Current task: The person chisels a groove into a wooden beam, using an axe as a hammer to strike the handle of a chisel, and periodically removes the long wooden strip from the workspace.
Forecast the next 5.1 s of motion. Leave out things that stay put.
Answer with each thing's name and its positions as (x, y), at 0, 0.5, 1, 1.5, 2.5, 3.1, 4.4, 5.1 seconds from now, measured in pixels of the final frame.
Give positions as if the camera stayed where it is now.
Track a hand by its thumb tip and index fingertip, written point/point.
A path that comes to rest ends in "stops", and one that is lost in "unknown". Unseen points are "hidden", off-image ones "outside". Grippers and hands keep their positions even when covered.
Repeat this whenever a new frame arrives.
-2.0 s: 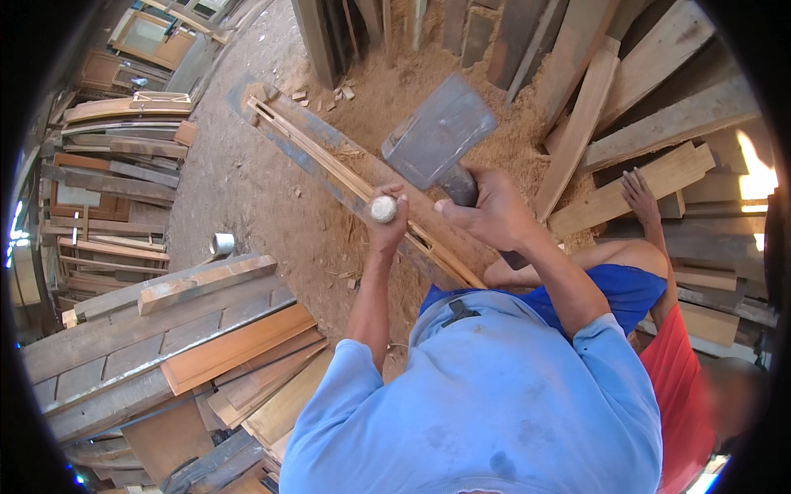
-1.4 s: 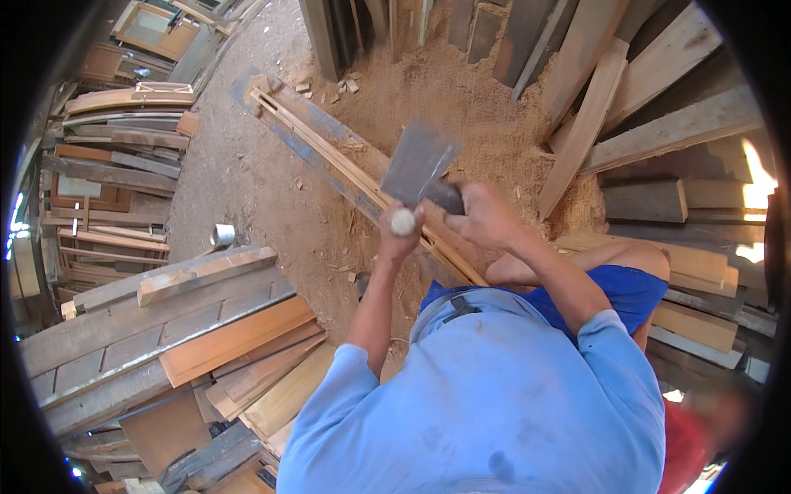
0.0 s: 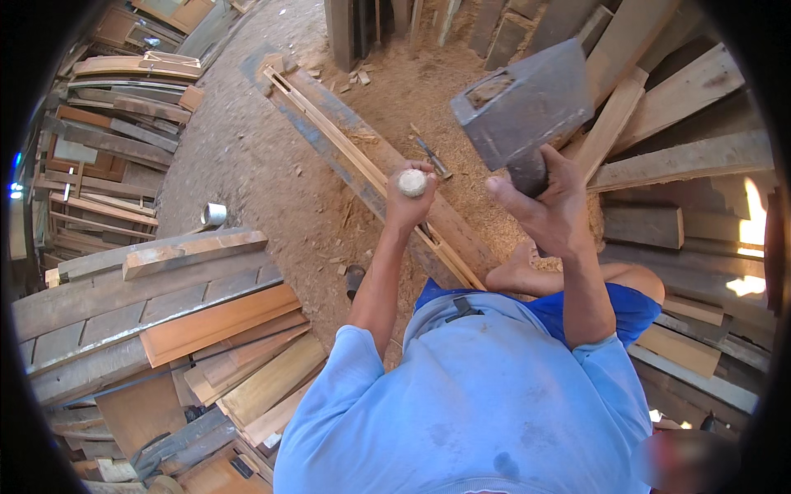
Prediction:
axe with dark handle: (524, 151) (462, 182) (488, 170) (447, 185) (497, 191) (425, 187) (420, 177) (392, 213)
chisel with pale worn handle end: (412, 184) (411, 201) (414, 208) (422, 230) (369, 204) (375, 220) (375, 226) (367, 246)
left hand: (435, 176)/(430, 174) (434, 195)/(428, 183) (435, 201)/(429, 193) (440, 221)/(437, 216) (389, 191)/(385, 193) (396, 210)/(388, 207) (394, 213)/(392, 211) (387, 227)/(379, 221)
right hand: (496, 183)/(500, 157) (464, 209)/(472, 193) (466, 201)/(469, 175) (452, 217)/(452, 188) (468, 222)/(473, 199) (425, 218)/(428, 199) (414, 216)/(415, 192) (392, 228)/(384, 213)

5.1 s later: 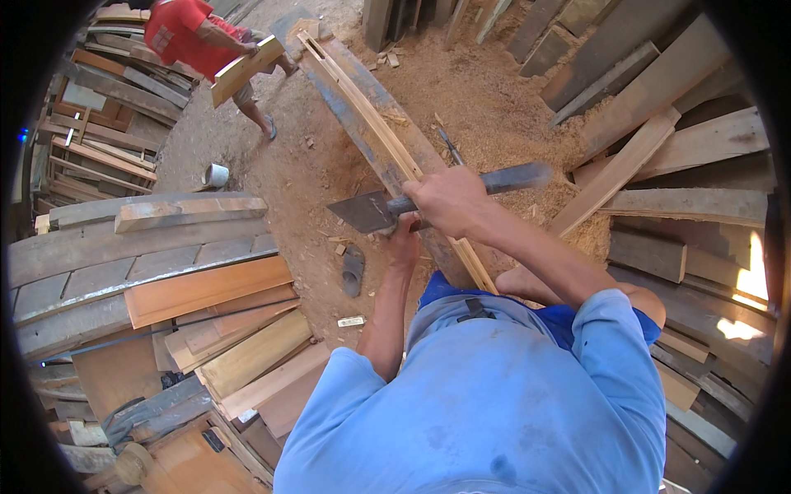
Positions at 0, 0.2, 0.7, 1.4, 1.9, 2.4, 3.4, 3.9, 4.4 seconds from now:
axe with dark handle: (426, 198) (415, 191) (444, 176) (479, 162) (432, 189) (461, 169) (500, 145) (450, 175) (485, 157)
chisel with pale worn handle end: (388, 227) (395, 223) (432, 215) (415, 215) (403, 219) (440, 207) (410, 203) (422, 214) (430, 197)
left hand: (412, 211)/(405, 204) (423, 213)/(415, 207) (454, 212)/(447, 207) (439, 205)/(434, 205) (429, 208)/(423, 204) (459, 202)/(453, 205) (434, 193)/(429, 194) (448, 207)/(443, 207) (457, 199)/(453, 198)
right hand: (424, 213)/(419, 196) (422, 204)/(414, 185) (452, 197)/(451, 177) (485, 202)/(484, 173) (435, 206)/(424, 190) (479, 190)/(476, 168) (497, 191)/(500, 164) (467, 192)/(462, 173) (495, 182)/(498, 159)

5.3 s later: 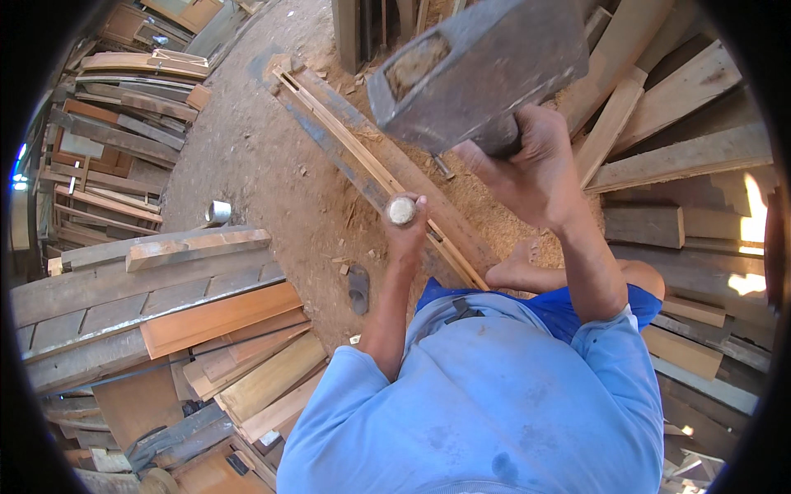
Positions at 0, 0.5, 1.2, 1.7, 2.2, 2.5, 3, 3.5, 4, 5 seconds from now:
axe with dark handle: (489, 105) (444, 171) (406, 195) (421, 185) (398, 201) (426, 203) (445, 203) (477, 146) (478, 203) (556, 171)
chisel with pale worn handle end: (400, 211) (404, 209) (383, 235) (392, 225) (386, 234) (402, 232) (414, 230) (401, 203) (380, 191) (403, 183)
left hand: (423, 201)/(417, 201) (428, 205)/(424, 206) (411, 227)/(404, 214) (414, 211)/(410, 209) (409, 225)/(402, 221) (425, 220)/(419, 216) (438, 220)/(433, 215) (424, 196)/(415, 187) (405, 180)/(398, 177) (427, 177)/(415, 182)
right hand: (460, 154)/(462, 120) (461, 200)/(458, 177) (406, 218)/(419, 197) (429, 209)/(437, 187) (399, 221)/(397, 202) (429, 213)/(423, 195) (448, 217)/(448, 196) (447, 190)/(448, 162) (464, 228)/(473, 214) (522, 185)/(528, 179)

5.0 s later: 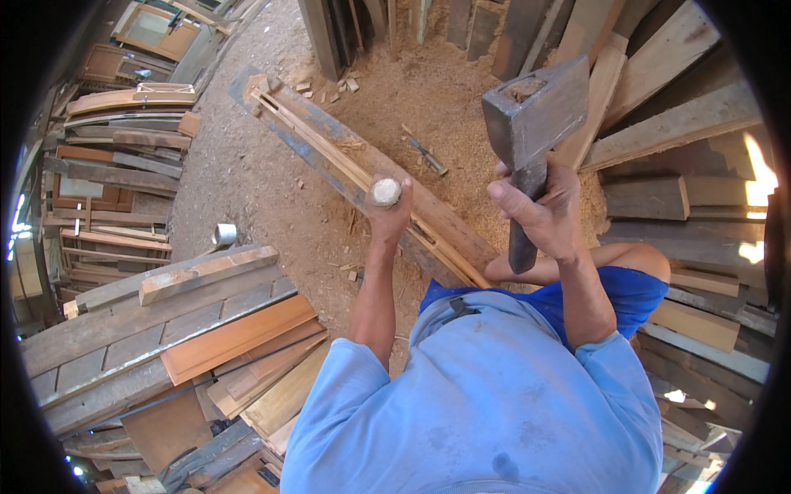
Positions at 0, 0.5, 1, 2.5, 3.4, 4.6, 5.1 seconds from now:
axe with dark handle: (529, 167) (437, 212) (460, 145) (465, 159) (469, 141) (445, 173) (501, 136)
chisel with pale worn handle end: (386, 193) (390, 199) (395, 206) (426, 203) (414, 196) (408, 203) (406, 187)
left hand: (409, 183)/(398, 190) (419, 213)/(413, 201) (416, 197)/(407, 202) (441, 195)/(432, 195) (432, 192)/(422, 193) (430, 195)/(422, 198) (426, 179)/(417, 185)
right hand: (491, 188)/(501, 179) (435, 224)/(437, 209) (435, 189)/(438, 166) (473, 185)/(477, 167) (464, 171)/(473, 159) (450, 203)/(453, 182) (477, 167)/(482, 148)

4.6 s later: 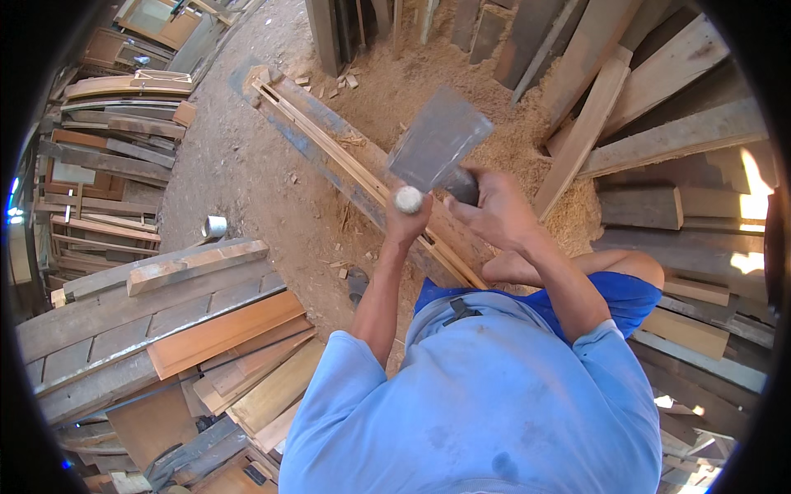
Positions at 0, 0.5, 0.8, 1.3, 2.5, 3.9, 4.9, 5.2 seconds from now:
axe with dark handle: (452, 170) (513, 137) (470, 158) (493, 134) (462, 162) (471, 205) (443, 184) (442, 183)
chisel with pale worn handle end: (409, 200) (408, 183) (426, 186) (404, 187) (420, 234) (486, 260) (466, 176) (464, 183)
long grooved wooden beam: (368, 184) (368, 184) (368, 184) (368, 184) (368, 184) (368, 184) (334, 176) (338, 179)
left hand: (432, 193)/(424, 196) (429, 177)/(419, 182) (444, 182)/(434, 179) (422, 180)/(414, 184) (440, 222)/(431, 218) (473, 238)/(472, 209) (390, 209)/(373, 209) (391, 202)/(380, 201)
right hand: (456, 201)/(459, 181) (489, 166)/(493, 147) (470, 184)/(476, 166) (478, 167)/(483, 148) (439, 208)/(446, 183) (455, 213)/(457, 206) (447, 189)/(449, 184) (445, 187)/(449, 182)

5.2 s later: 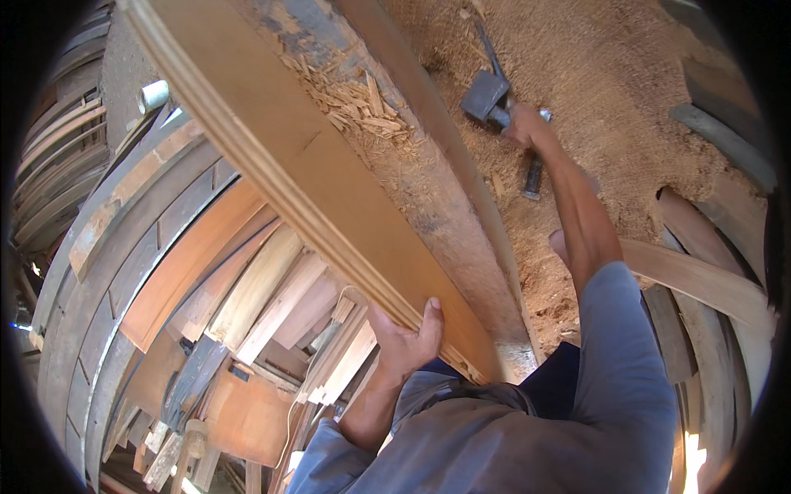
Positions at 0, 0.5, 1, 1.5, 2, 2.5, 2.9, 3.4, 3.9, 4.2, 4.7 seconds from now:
axe with dark handle: (504, 121) (575, 277) (545, 483) outside outside outside outside outside (545, 480) (532, 484) outside
chisel with round wooden handle: (489, 52) (543, 224) (538, 300) (411, 284) (454, 288) (451, 254) (457, 243) (466, 250) (510, 373) (508, 374) (459, 336)
long grooved wooden beam: (315, 191) (351, 276) (402, 420) stops
left hand: (431, 298)/(407, 274) (425, 249)/(378, 215) (546, 426)/(558, 438) (466, 474)/(456, 470) (483, 466)/(462, 460) (491, 445)/(475, 444) (493, 409)/(482, 400) (502, 421)/(495, 411) (512, 425)/(509, 430) (506, 422)/(509, 428) (487, 469)/(480, 467)
right hand: (507, 134)/(516, 123) (554, 268)/(554, 254) outside/(536, 466) outside outside outside outside outside (522, 478)/(530, 474) (509, 485)/(521, 476) outside

